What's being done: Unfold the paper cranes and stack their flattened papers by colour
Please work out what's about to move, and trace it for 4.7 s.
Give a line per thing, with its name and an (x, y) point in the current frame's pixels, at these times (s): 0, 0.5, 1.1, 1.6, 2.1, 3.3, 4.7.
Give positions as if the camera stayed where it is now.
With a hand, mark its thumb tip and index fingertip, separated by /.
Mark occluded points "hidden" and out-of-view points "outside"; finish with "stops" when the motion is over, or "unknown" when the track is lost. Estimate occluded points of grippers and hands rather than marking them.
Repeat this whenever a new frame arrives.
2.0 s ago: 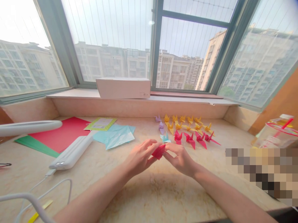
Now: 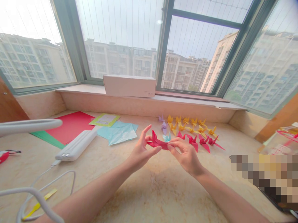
red origami crane paper: (159, 142) (160, 147) (160, 148) (163, 147) (164, 150) (165, 146) (164, 150)
left hand: (161, 147)/(152, 126) (162, 151)/(162, 137) (165, 154)/(162, 136) (165, 154)/(164, 151) (163, 155)/(161, 145) (164, 149)/(166, 145) (164, 147)/(161, 150)
right hand: (169, 147)/(167, 147) (166, 152)/(161, 148) (163, 149)/(161, 148) (165, 149)/(163, 144) (166, 150)/(165, 149) (167, 153)/(162, 151) (169, 149)/(167, 147)

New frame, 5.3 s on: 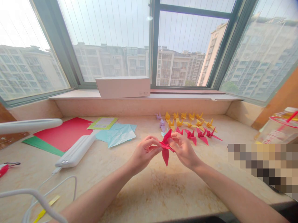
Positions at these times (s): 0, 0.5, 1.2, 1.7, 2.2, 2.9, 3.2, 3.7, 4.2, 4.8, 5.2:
red origami crane paper: (166, 146) (166, 147) (159, 146) (163, 145) (154, 147) (158, 146) (160, 143) (162, 142) (161, 145) stops
left hand: (163, 149)/(163, 150) (165, 151)/(165, 151) (159, 143)/(158, 144) (163, 147)/(164, 143) (162, 149)/(162, 151) (163, 149)/(160, 136) (161, 145)/(156, 141) (161, 144)/(165, 144) (160, 149)/(162, 151) (163, 150)/(164, 149) (165, 152)/(164, 145)
right hand: (168, 139)/(167, 140) (167, 142)/(166, 143) (166, 146)/(162, 139) (170, 145)/(165, 142) (162, 153)/(160, 142) (161, 153)/(164, 148) (163, 148)/(163, 142) (165, 147)/(163, 141) (164, 152)/(163, 148) (168, 150)/(167, 148) (168, 148)/(165, 147)

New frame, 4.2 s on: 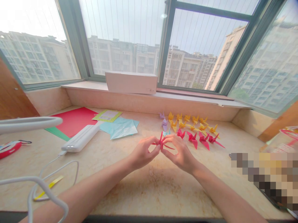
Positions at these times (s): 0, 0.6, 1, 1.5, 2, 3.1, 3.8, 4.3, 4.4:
left hand: (160, 146)/(162, 149) (163, 147)/(164, 147) (164, 150)/(165, 144) (165, 151)/(162, 149) (162, 144)/(163, 144) (158, 140)/(159, 142) (162, 146)/(161, 147) (161, 143)/(159, 138) (161, 142)/(159, 135)
right hand: (163, 150)/(163, 146) (168, 149)/(167, 147) (168, 147)/(165, 145) (165, 147)/(164, 145) (163, 146)/(165, 141) (167, 143)/(166, 145) (170, 143)/(168, 144) (172, 140)/(167, 140) (172, 139)/(167, 139)

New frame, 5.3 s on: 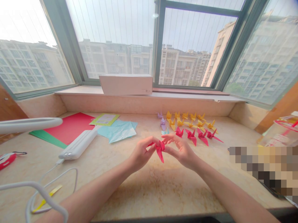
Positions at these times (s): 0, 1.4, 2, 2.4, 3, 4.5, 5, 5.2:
red origami crane paper: (160, 148) (161, 147) (158, 147) (157, 147) (156, 144) (160, 141) (163, 139) (163, 139)
left hand: (159, 145)/(160, 149) (158, 141)/(157, 143) (156, 140)/(155, 144) (156, 136)/(154, 142) (155, 135)/(153, 140) (161, 143)/(161, 139) (161, 144)/(159, 136) (161, 145)/(155, 134)
right hand: (164, 148)/(161, 139) (163, 147)/(162, 144) (162, 147)/(161, 143) (163, 144)/(159, 143) (165, 142)/(163, 143) (166, 142)/(167, 140) (168, 138)/(171, 137) (168, 137)/(171, 136)

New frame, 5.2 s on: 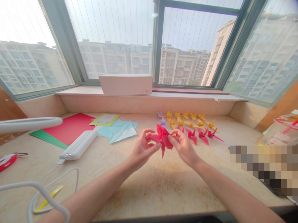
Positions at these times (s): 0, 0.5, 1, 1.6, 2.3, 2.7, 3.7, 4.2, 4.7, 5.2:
red origami crane paper: (163, 139) (161, 140) (160, 140) (161, 142) (162, 143) (160, 145) (159, 139) (161, 139) (164, 135) (164, 137)
left hand: (161, 144)/(155, 134) (163, 145)/(154, 134) (158, 140)/(153, 135) (161, 144)/(157, 136) (153, 139)/(155, 140) (153, 140)/(156, 134) (156, 144)/(159, 133) (157, 145)/(158, 129) (160, 143)/(162, 130) (159, 138)/(160, 132)
right hand: (169, 137)/(171, 136) (165, 142)/(164, 143) (166, 139)/(163, 138) (165, 142)/(164, 134) (167, 144)/(163, 134) (164, 149)/(160, 137) (167, 139)/(164, 134) (170, 137)/(169, 129) (168, 136)/(162, 138) (169, 135)/(163, 135)

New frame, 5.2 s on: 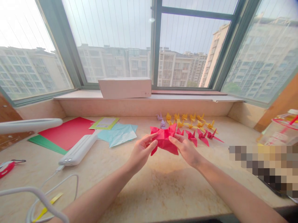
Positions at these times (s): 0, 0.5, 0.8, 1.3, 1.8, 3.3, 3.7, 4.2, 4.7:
red origami crane paper: (164, 139) (165, 141) (164, 143) (163, 142) (166, 145) (146, 132) (139, 138) stops
creased light blue paper sheet: (123, 136) (123, 136) (123, 136) (123, 136) (123, 136) (111, 137) (109, 140) stops
left hand: (159, 141)/(160, 135) (164, 150)/(163, 133) (163, 150)/(159, 129) (163, 150)/(156, 129) (163, 152)/(159, 131) (124, 140)/(122, 143) (127, 138)/(129, 142) (156, 151)/(157, 154) (156, 152)/(157, 155)
right hand: (169, 137)/(164, 138) (172, 136)/(167, 137) (170, 138)/(169, 134) (169, 140)/(167, 136) (177, 131)/(173, 132) (151, 129)/(154, 133) (149, 138)/(149, 139) (185, 132)/(184, 130) (181, 134)/(180, 136)

